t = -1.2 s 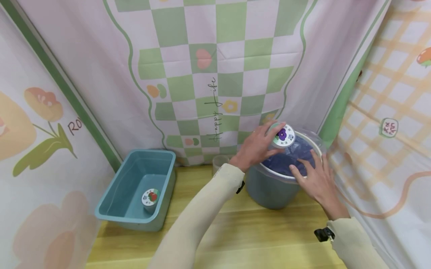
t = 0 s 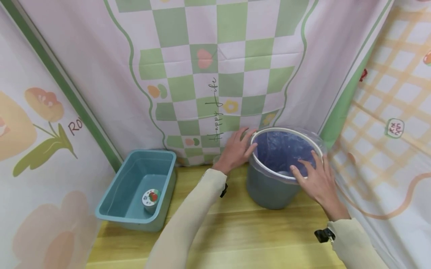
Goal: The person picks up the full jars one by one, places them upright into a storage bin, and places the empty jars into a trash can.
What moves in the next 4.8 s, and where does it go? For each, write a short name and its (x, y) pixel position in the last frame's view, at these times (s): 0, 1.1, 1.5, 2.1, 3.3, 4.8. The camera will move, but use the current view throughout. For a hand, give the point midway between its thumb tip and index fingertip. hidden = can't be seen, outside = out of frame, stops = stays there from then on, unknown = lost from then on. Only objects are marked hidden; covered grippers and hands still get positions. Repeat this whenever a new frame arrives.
left hand: (265, 136) (237, 155) (234, 160) (233, 165) stops

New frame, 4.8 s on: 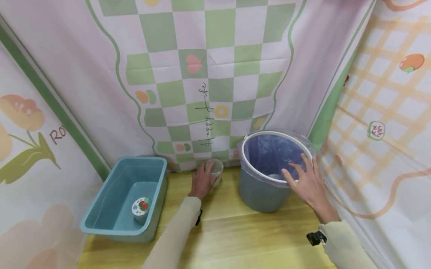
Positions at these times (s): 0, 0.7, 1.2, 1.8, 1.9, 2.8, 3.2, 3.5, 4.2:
clear empty plastic jar: (215, 171) (213, 166) (215, 156) (230, 136) (234, 132) (267, 136) (269, 161) stops
left hand: (225, 168) (224, 163) (226, 154) (242, 136) (247, 133) (280, 138) (283, 138) (281, 140) (271, 145)

